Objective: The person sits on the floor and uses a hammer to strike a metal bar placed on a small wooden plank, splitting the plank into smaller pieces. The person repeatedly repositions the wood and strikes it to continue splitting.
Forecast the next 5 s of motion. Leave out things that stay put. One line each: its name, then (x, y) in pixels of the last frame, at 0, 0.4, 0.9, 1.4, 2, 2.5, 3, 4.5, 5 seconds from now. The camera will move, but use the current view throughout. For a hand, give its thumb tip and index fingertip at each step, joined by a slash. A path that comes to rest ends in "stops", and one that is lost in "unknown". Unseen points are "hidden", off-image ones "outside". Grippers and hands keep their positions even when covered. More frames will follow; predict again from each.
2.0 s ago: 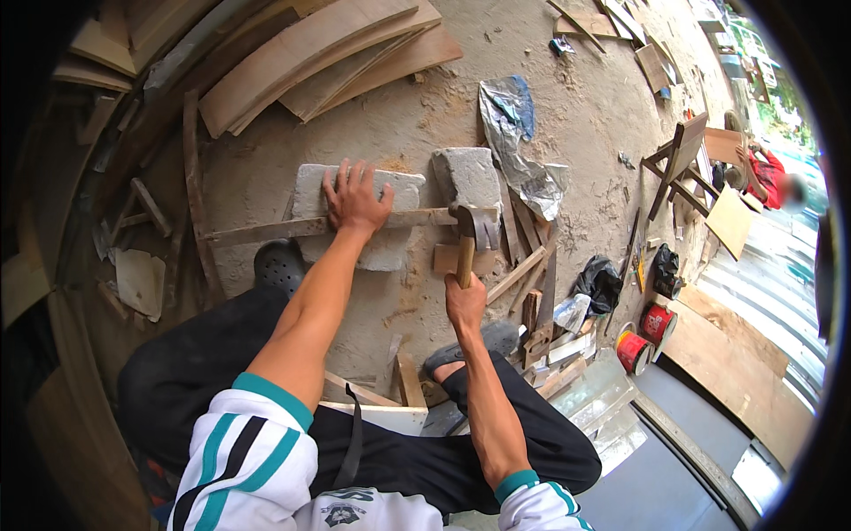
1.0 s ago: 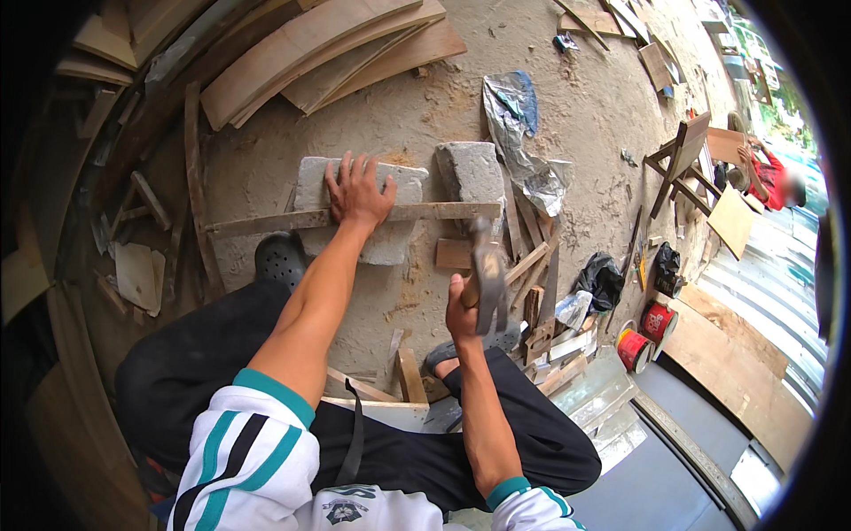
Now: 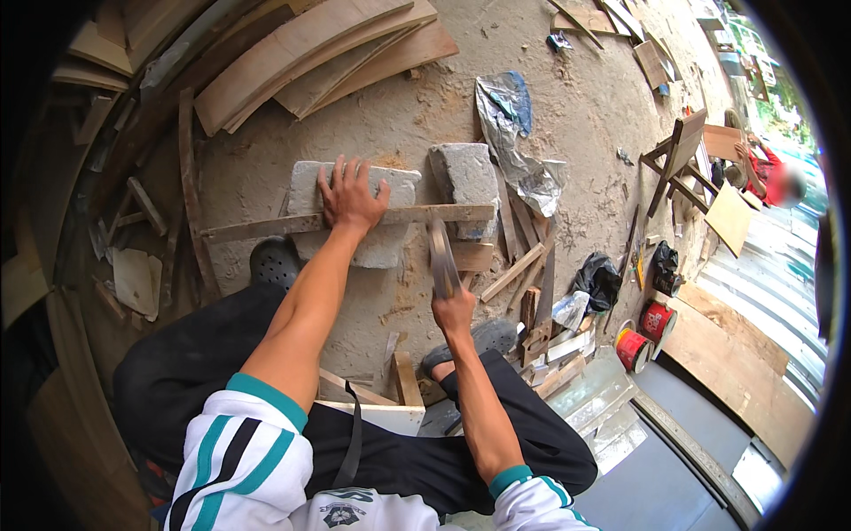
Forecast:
claw hammer with wooden handle: (444, 265) (461, 276) (442, 256) (446, 243) (468, 332) (437, 330) (449, 324) (540, 418) (547, 406)
long narrow weathered wooden strip: (350, 218) (350, 218) (348, 218) (349, 217) (358, 207) (426, 207) (494, 259) (497, 303) (481, 299)
right hand: (440, 278)/(447, 284) (438, 280)/(442, 284) (434, 276)/(438, 285) (433, 268)/(435, 271) (454, 353)/(457, 364) (425, 343)/(431, 349) (447, 332)/(450, 332) (546, 448)/(563, 406) (552, 436)/(561, 397)

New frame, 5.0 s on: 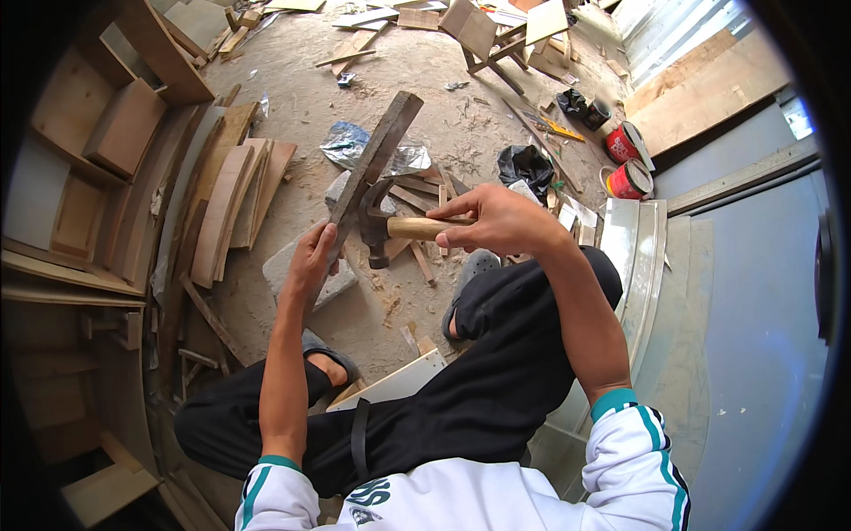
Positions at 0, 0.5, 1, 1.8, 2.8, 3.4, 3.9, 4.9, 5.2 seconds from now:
claw hammer with wooden handle: (410, 228) (418, 192) (413, 196) (420, 223) (315, 232) (330, 253) (338, 258) (335, 263) (326, 259)
long narrow weathered wooden strip: (339, 223) (360, 223) (361, 229) (382, 237) (341, 251) (341, 269) (282, 252) stops
left hand: (333, 226)/(344, 237) (356, 233)/(368, 247) (354, 236)/(363, 259) (378, 255)/(371, 276) (374, 248)/(371, 259) (371, 274)/(378, 282) (317, 213)/(333, 220) (304, 193)/(322, 192) (366, 219)/(363, 240)
right hand: (439, 242)/(434, 220) (437, 208)/(443, 190) (427, 214)/(435, 195) (423, 223)/(448, 218) (324, 230)/(331, 230) (338, 248)/(339, 245) (324, 265)/(325, 259) (323, 273)/(331, 267) (339, 273)/(329, 251)

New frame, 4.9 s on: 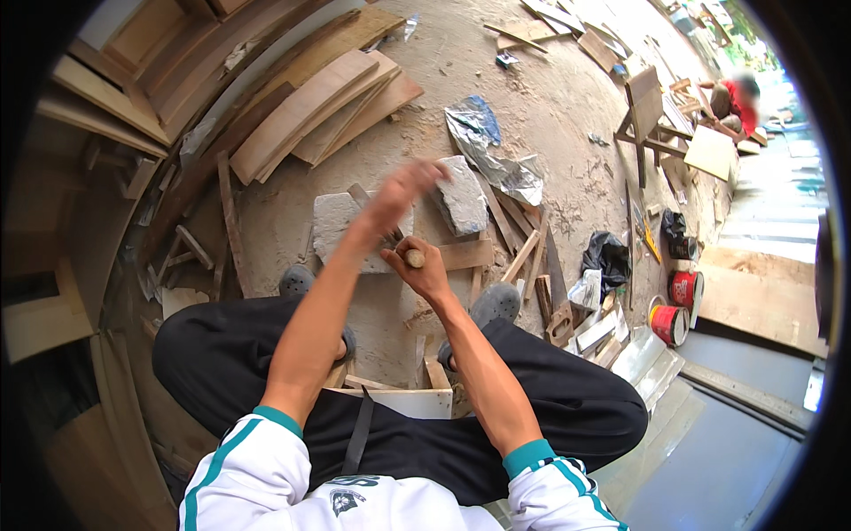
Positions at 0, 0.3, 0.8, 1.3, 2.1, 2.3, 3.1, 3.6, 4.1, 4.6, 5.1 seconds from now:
claw hammer with wooden handle: (408, 252) (404, 245) (403, 247) (424, 258) (423, 262) (425, 262) (420, 273) (439, 279) (541, 305) (597, 374) (561, 338)
long narrow weathered wooden strip: (388, 228) (388, 228) (388, 228) (388, 228) (388, 228) (388, 228) (388, 228) (405, 261) (420, 274) stops
left hand: (439, 178)/(453, 185) (477, 243)/(456, 256) (466, 236)/(453, 252) (440, 175)/(461, 145) (425, 196)/(436, 179) (441, 209)/(450, 189) (431, 220)/(433, 200) (377, 200)/(373, 208) (466, 257)/(466, 271) (537, 310)/(545, 304) (531, 317)/(528, 312)
right hand: (391, 256)/(402, 253) (405, 263)/(408, 233) (406, 263)/(408, 236) (407, 254)/(410, 243) (405, 261)/(410, 251) (408, 265)/(411, 256) (415, 277)/(417, 264) (445, 286)/(444, 275) (566, 339)/(565, 331) (605, 378)/(606, 371) (536, 324)/(537, 315)

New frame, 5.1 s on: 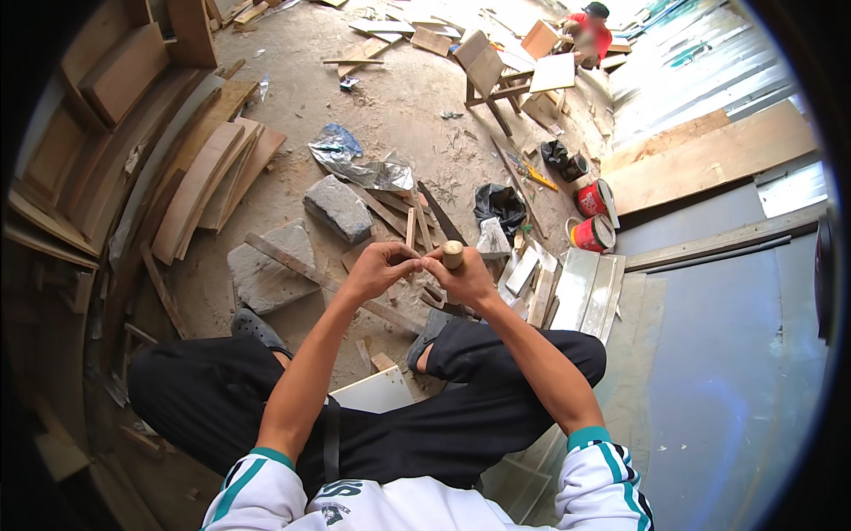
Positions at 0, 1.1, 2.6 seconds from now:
claw hammer with wooden handle: (453, 265) (482, 215) (301, 252)
long narrow weathered wooden strip: (334, 285) (333, 289) (321, 274)
left hand: (420, 263)/(419, 262) (340, 284)/(341, 299) (294, 288)/(293, 287)
right hand: (423, 263)/(423, 258) (473, 187)/(474, 189) (270, 230)/(288, 245)

